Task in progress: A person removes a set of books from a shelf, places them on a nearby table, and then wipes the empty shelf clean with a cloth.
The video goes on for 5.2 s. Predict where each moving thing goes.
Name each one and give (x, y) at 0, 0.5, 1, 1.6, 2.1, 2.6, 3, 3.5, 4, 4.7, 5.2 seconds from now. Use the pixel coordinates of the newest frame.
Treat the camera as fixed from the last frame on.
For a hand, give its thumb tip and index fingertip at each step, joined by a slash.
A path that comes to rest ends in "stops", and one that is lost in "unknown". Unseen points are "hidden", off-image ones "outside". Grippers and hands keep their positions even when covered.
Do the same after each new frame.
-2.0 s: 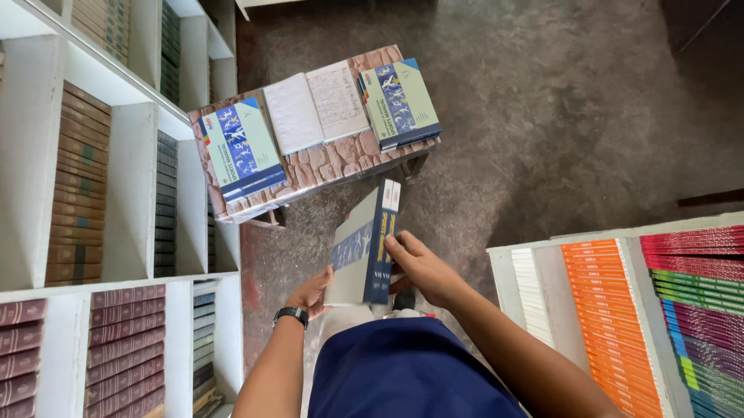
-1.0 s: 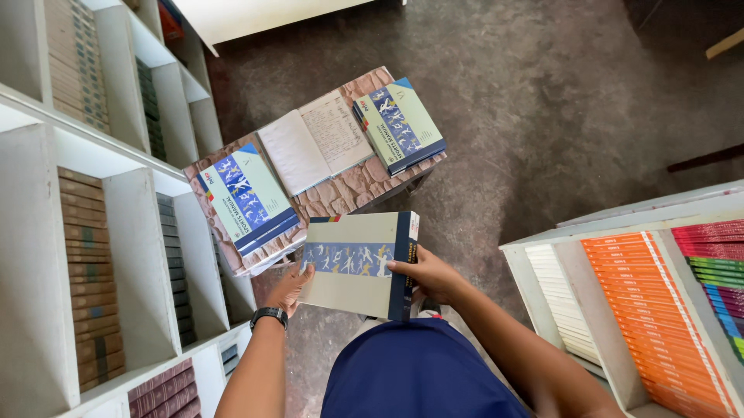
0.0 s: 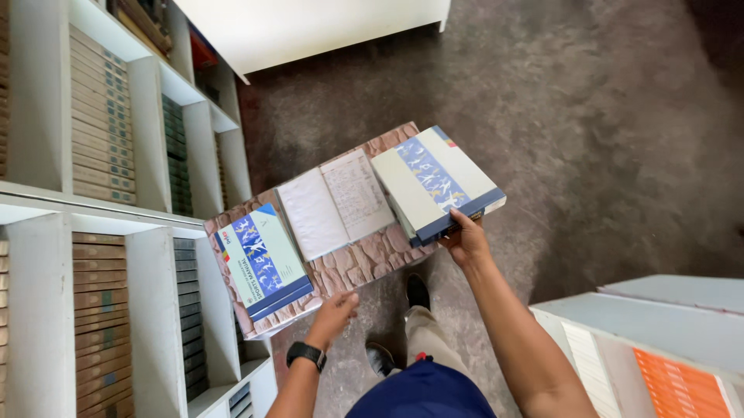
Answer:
pair of Sports Manual VII books: (437, 183) (429, 182) (394, 204) (387, 239) (432, 248) (433, 188) (428, 186) (410, 190) hidden hidden hidden
left hand: (360, 299)/(358, 297) (365, 294)/(365, 294) (368, 189)/(373, 206) (382, 268)/(369, 247) (418, 259)/(408, 250) (386, 273)/(385, 273) (382, 267)/(383, 266) (347, 280)/(350, 273) outside outside unknown
right hand: (450, 212)/(462, 209) (436, 213)/(440, 213) (435, 249)/(425, 233) (455, 251)/(462, 235) (448, 251)/(453, 259) (450, 187)/(460, 185) (448, 184)/(464, 179) (365, 235)/(352, 219) (147, 404)/(145, 402) outside outside

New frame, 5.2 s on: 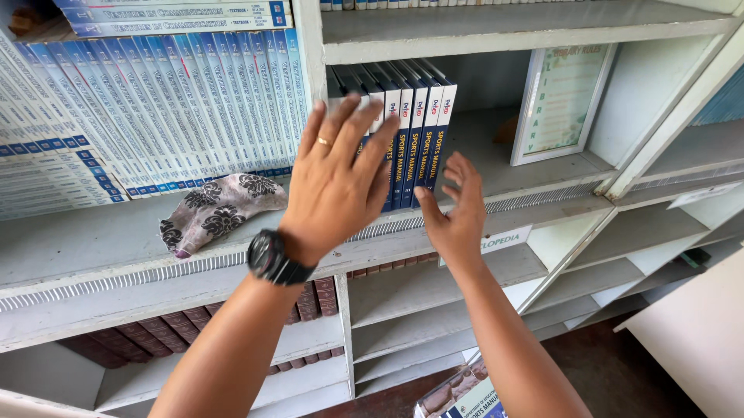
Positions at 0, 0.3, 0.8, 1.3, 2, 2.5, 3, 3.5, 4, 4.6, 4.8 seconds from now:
left hand: (387, 165)/(399, 123) (390, 143)/(390, 100) (387, 144)/(387, 103) (388, 145)/(387, 104) (379, 150)/(389, 101) (379, 148)/(389, 101) (379, 149)/(389, 101) (379, 149)/(389, 101) (379, 150)/(390, 102) (380, 149)/(391, 102) (383, 142)/(392, 100)
right hand: (420, 196)/(457, 164) (410, 195)/(429, 181) (412, 195)/(429, 174) (414, 195)/(435, 169) (412, 193)/(434, 163) (413, 190)/(435, 162) (412, 193)/(430, 166) (409, 200)/(431, 166) (407, 206)/(430, 166) (413, 192)/(432, 163) (416, 190)/(433, 162)

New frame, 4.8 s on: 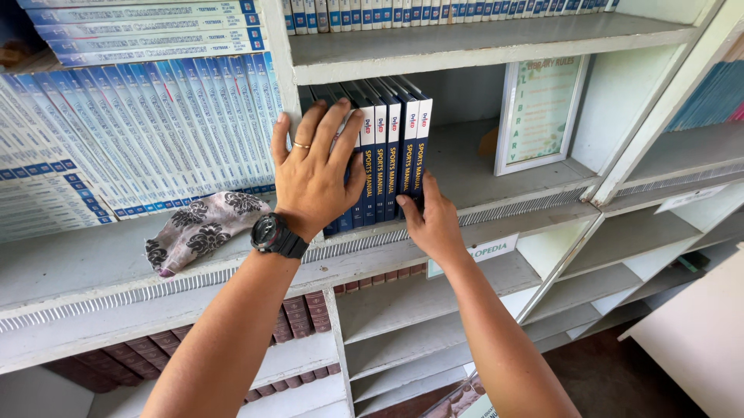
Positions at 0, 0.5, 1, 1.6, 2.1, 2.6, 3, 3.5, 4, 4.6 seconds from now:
pair of Sports Manual IV books: (413, 151) (418, 142) (425, 148) (547, 314) outside outside outside outside outside outside
left hand: (360, 158)/(364, 118) (393, 157)/(411, 121) (395, 156)/(405, 120) (439, 331)/(475, 309) outside outside outside outside outside outside
right hand: (398, 204)/(413, 176) (401, 187)/(427, 145) (408, 167)/(422, 152) outside outside outside outside outside outside outside

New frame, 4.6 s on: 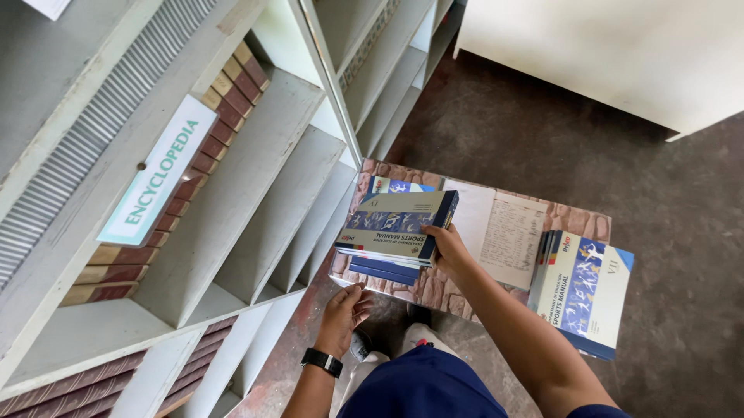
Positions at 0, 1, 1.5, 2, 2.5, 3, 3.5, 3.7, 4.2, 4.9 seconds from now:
pair of Sports Manual IV books: (395, 226) (405, 227) (392, 234) (411, 255) stops
left hand: (361, 292)/(367, 291) (359, 304)/(366, 303) (349, 311)/(356, 310) (325, 309)/(334, 308) (67, 380)/(57, 360) unknown
right hand: (420, 230)/(432, 223) (429, 240)/(443, 229) (418, 244)/(428, 236) (396, 222)/(403, 211) (27, 301)/(4, 285) outside outside unknown

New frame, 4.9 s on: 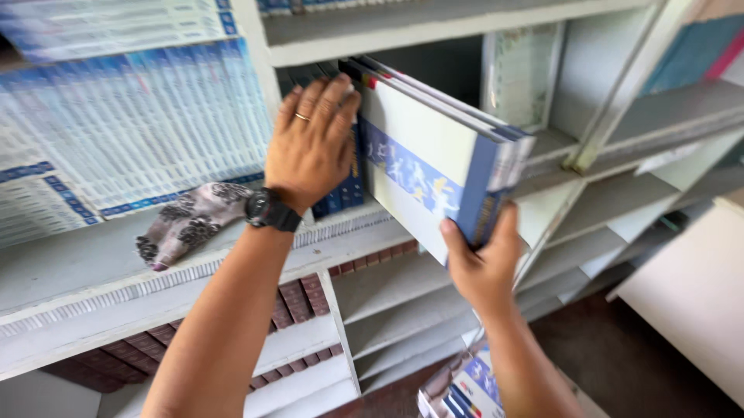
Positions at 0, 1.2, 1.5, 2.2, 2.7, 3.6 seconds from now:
pair of Sports Manual III books: (436, 163) (520, 407) (500, 363) (503, 391) (498, 386) (498, 386)
left hand: (348, 134)/(357, 99) outside outside outside outside (323, 267)/(328, 255)
right hand: (448, 227)/(481, 215) outside (539, 388)/(516, 372) outside/(547, 408) outside (350, 187)/(368, 154)

